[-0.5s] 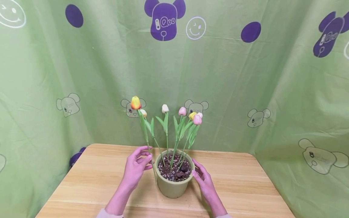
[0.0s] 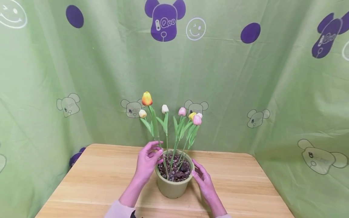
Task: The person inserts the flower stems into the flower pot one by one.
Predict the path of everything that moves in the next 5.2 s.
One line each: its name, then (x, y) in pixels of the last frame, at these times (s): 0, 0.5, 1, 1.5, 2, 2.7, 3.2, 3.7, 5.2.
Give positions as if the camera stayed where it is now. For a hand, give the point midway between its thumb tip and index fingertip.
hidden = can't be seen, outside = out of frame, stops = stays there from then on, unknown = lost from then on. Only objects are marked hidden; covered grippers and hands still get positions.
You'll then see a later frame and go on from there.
orange-yellow artificial tulip: (157, 131) (167, 134) (173, 138) (174, 139) (178, 141) (186, 146) (187, 149) (188, 150) (185, 145)
left hand: (171, 146) (181, 149) (184, 153) (185, 154) (186, 156) (188, 162) (188, 164) (188, 165) (186, 161)

